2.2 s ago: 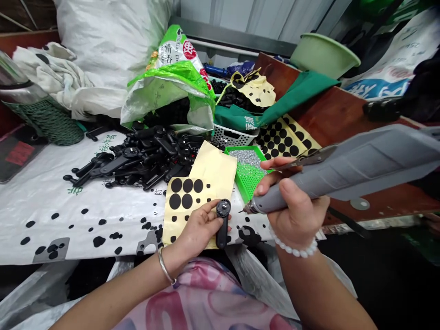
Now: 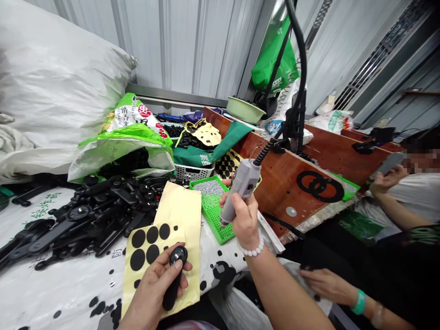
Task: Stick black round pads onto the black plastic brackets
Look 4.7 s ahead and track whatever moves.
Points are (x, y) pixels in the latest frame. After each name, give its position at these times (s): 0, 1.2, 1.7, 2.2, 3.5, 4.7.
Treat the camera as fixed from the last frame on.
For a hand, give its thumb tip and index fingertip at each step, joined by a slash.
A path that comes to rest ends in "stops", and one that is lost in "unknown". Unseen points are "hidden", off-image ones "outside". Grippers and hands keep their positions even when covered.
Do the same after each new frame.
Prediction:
grey electric screwdriver: (238, 191) (242, 190) (236, 192) (217, 230) (190, 246) (194, 228)
black plastic bracket: (175, 274) (175, 276) (176, 277) (184, 268) (181, 261) (182, 260)
left hand: (184, 257)/(185, 244) (179, 263)/(185, 251) (178, 264)/(186, 260) (191, 267)/(191, 254) (191, 260)/(192, 260) (192, 263)/(192, 249)
right hand: (235, 194)/(229, 181) (266, 185)/(236, 178) (255, 189)/(232, 181) (233, 222)/(226, 201) (189, 252)/(190, 225) (196, 235)/(196, 210)

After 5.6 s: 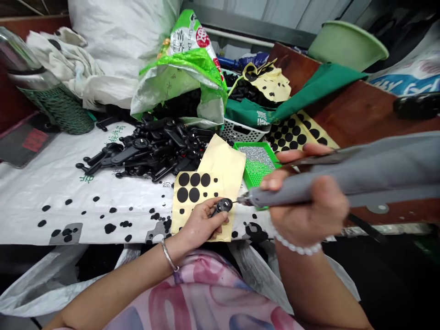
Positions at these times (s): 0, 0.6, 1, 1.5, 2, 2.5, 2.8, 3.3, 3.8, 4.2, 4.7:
grey electric screwdriver: (354, 177) (407, 154) (338, 95) stops
black plastic bracket: (221, 208) (224, 211) (217, 214) (220, 217) (223, 212) (164, 190) (137, 190) (162, 179) (165, 181) (165, 181) (162, 183)
black round pad: (182, 194) (182, 194) (182, 194) (182, 194) (182, 194) (182, 194) (182, 194) (182, 194) (175, 195) (177, 197) (190, 205)
yellow sheet of black pads: (198, 202) (198, 202) (198, 202) (198, 202) (198, 202) (194, 204) (194, 204) (191, 209) (191, 212) (191, 217) (190, 221)
left hand: (230, 212)/(229, 202) (235, 218)/(229, 199) (228, 219)/(227, 203) (215, 225)/(221, 191) (209, 220)/(222, 196) (174, 196)/(170, 177) (149, 193)/(143, 180) (176, 182)/(166, 168) (175, 184)/(168, 170) (176, 185)/(173, 177) (175, 184)/(172, 179)
right hand: (313, 176)/(306, 150) (332, 169)/(355, 152) unknown

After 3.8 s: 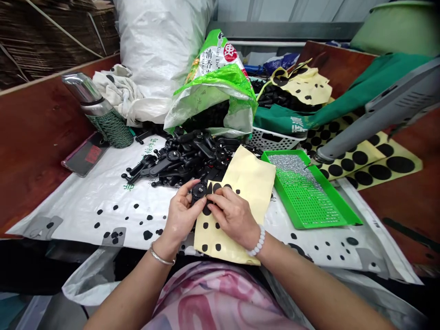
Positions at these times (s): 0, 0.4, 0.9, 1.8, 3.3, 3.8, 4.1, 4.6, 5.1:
black plastic bracket: (197, 192) (197, 193) (194, 194) (204, 213) (207, 216) (206, 219) (208, 220) (211, 223) (211, 226)
black round pad: (207, 207) (209, 209) (225, 220) (212, 209) (212, 206) (212, 207) (213, 208) (216, 210) (217, 213)
yellow sheet of black pads: (223, 226) (223, 231) (221, 235) (225, 244) stops
left hand: (208, 197)/(199, 182) (208, 197)/(205, 189) (207, 197)/(203, 190) (213, 225)/(211, 192) (211, 209)/(214, 195) (211, 208)/(213, 198) (212, 208)/(215, 199) (214, 210)/(217, 202) (211, 214)/(218, 206)
right hand: (212, 204)/(206, 198) (214, 204)/(210, 205) (235, 225)/(229, 223) (220, 201)/(219, 206) (219, 200)/(220, 207) (222, 200)/(218, 203) (225, 201)/(220, 203) (229, 203)/(224, 207) (228, 205)/(226, 213)

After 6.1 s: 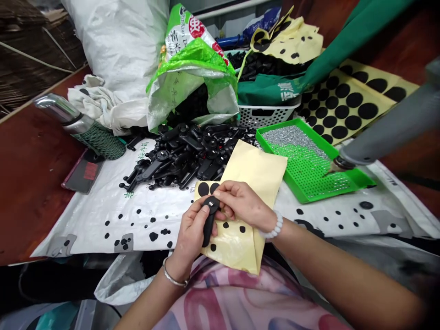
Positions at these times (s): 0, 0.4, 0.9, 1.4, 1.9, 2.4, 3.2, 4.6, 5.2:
black plastic bracket: (209, 218) (210, 220) (207, 222) (208, 220) (208, 224) (153, 232) (178, 238) (141, 266) hidden
black round pad: (212, 204) (213, 207) (211, 209) (210, 205) (211, 214) hidden hidden (140, 264) hidden
left hand: (209, 203)/(214, 197) (209, 201)/(213, 197) (208, 198)/(213, 199) (202, 200)/(214, 199) (202, 203)/(213, 204) (142, 208)/(172, 199) (164, 212)/(198, 204) (151, 265)/(153, 252) (172, 271)/(177, 262)
right hand: (216, 192)/(218, 199) (212, 192)/(220, 200) (212, 197)/(216, 202) (210, 210)/(210, 205) (206, 198)/(214, 206) (203, 206)/(201, 208) (184, 235)/(186, 247) (224, 190)/(224, 187) (233, 191)/(231, 185)

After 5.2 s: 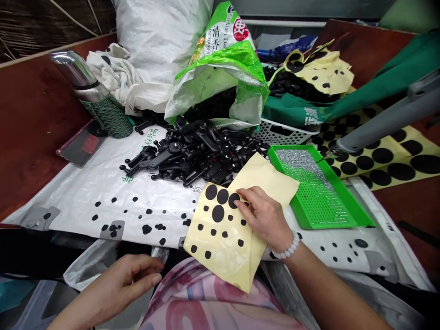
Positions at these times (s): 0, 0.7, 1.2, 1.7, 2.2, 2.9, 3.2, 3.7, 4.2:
black plastic bracket: hidden hidden hidden hidden (167, 149) (216, 192) (216, 195) stops
black round pad: (234, 200) (232, 201) (231, 205) (266, 202) (255, 209) (232, 195) (230, 193) (228, 192) (227, 191)
left hand: (161, 272)/(166, 261) (227, 226)/(230, 205) (227, 225)/(229, 206) (195, 200)/(200, 190) (173, 154)/(172, 145) (222, 205)/(223, 175) stops
right hand: (239, 201)/(237, 194) (235, 202)/(233, 197) (238, 208)/(237, 212) (278, 210)/(279, 211) (270, 215)/(270, 216) (241, 186)/(242, 193) (240, 185)/(243, 194) (237, 186)/(241, 195) (234, 185)/(233, 189)

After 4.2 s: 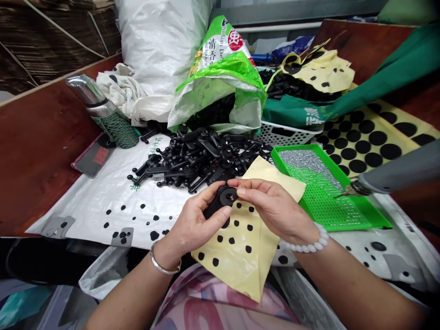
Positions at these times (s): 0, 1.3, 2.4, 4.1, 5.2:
black plastic bracket: (218, 201) (220, 207) (223, 201) (191, 219) hidden
left hand: (228, 209)/(227, 182) (220, 197)/(225, 188) (227, 208)/(225, 189) (208, 219)/(207, 220) (153, 268)/(154, 270)
right hand: (236, 190)/(236, 193) (234, 191)/(236, 198) (240, 196)/(241, 196) (225, 220)/(221, 208) (229, 208)/(223, 205)

